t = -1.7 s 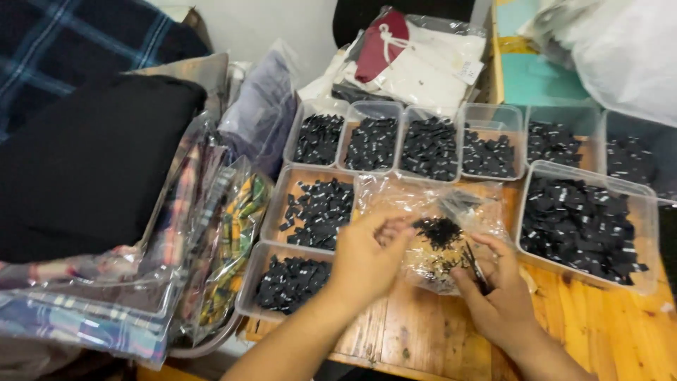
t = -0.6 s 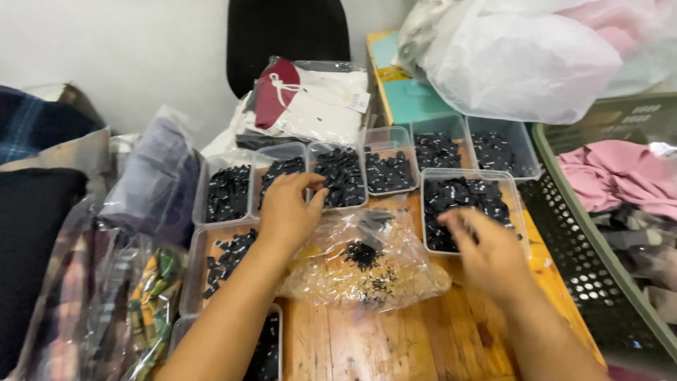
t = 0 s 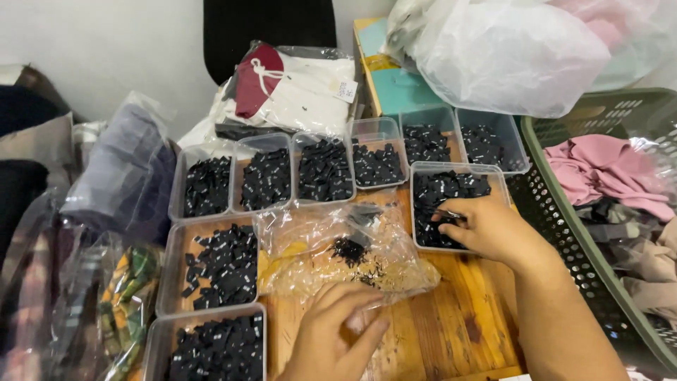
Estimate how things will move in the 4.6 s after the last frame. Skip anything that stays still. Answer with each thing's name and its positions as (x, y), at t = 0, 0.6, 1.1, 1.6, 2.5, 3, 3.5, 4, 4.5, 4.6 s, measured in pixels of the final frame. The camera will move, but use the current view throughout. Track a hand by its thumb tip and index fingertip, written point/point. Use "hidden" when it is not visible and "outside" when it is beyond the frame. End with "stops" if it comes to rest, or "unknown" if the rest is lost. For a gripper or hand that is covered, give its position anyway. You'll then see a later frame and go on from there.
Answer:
black thread snips: (452, 218) (434, 222) (449, 212) (379, 298) (392, 270) (392, 270) (376, 272) (366, 274) stops
small black fabric label: hidden hidden (427, 215) (355, 270) (359, 276) (351, 270) (354, 276) (352, 272) (347, 276) (346, 276)
left hand: (386, 319)/(385, 295) (371, 285)/(374, 271) (364, 284)/(366, 269) (349, 274)/(351, 261) (354, 284)/(347, 268) (350, 277)/(349, 266) (349, 278)/(350, 270) (350, 278)/(351, 270) (340, 276)/(348, 276) (340, 277)/(349, 277)
right hand: (443, 229)/(436, 224) (424, 230)/(421, 228) (430, 219)/(429, 221) (369, 293)/(363, 282) (371, 280)/(369, 274) (374, 277)/(372, 274) (382, 280)/(371, 289) (376, 284)/(365, 288) (370, 287)/(373, 298) (371, 288)/(373, 297)

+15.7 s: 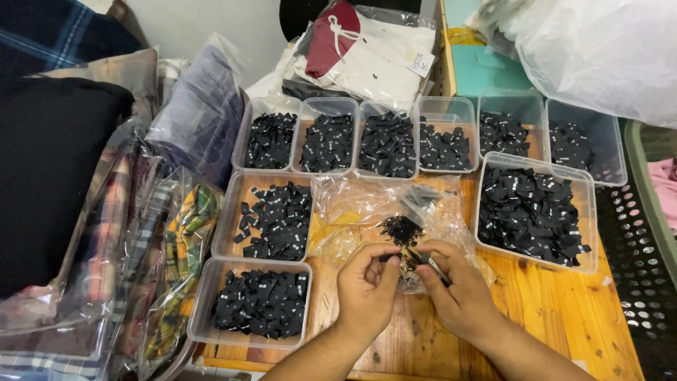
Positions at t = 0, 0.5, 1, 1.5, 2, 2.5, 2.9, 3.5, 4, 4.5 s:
black thread snips: (429, 266) (432, 271) (432, 268) (440, 265) (450, 260) (427, 265) (429, 272) stops
small black fabric label: (389, 257) (402, 256) (409, 255) (414, 264) (413, 257) (395, 248) (395, 248) (397, 252) stops
left hand: (396, 259)/(401, 250) (405, 259)/(408, 253) (406, 262)/(408, 247) (418, 277)/(415, 243) (412, 267)/(412, 255) (394, 254)/(395, 253) (394, 256)/(395, 248) (395, 259)/(397, 252) stops
right hand: (420, 269)/(416, 247) (416, 276)/(416, 249) (416, 273)/(416, 251) (423, 271)/(417, 257) (425, 264)/(420, 259) (425, 274)/(414, 267) (422, 278)/(418, 264) (422, 274)/(420, 260) (417, 275)/(421, 269) (418, 276)/(421, 269)

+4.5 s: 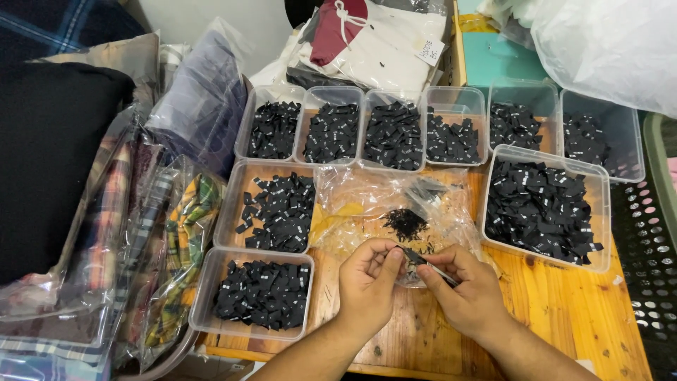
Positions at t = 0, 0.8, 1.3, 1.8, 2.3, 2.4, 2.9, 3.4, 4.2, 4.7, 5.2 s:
left hand: (399, 254)/(402, 249) (399, 255)/(402, 250) (399, 255)/(403, 253) (402, 257)/(404, 254) (402, 257)/(403, 253) (402, 256)/(404, 254) (406, 260)/(408, 258) (406, 261)/(408, 260) (405, 260)/(407, 259) (408, 262)/(411, 261) (410, 264)/(412, 265)

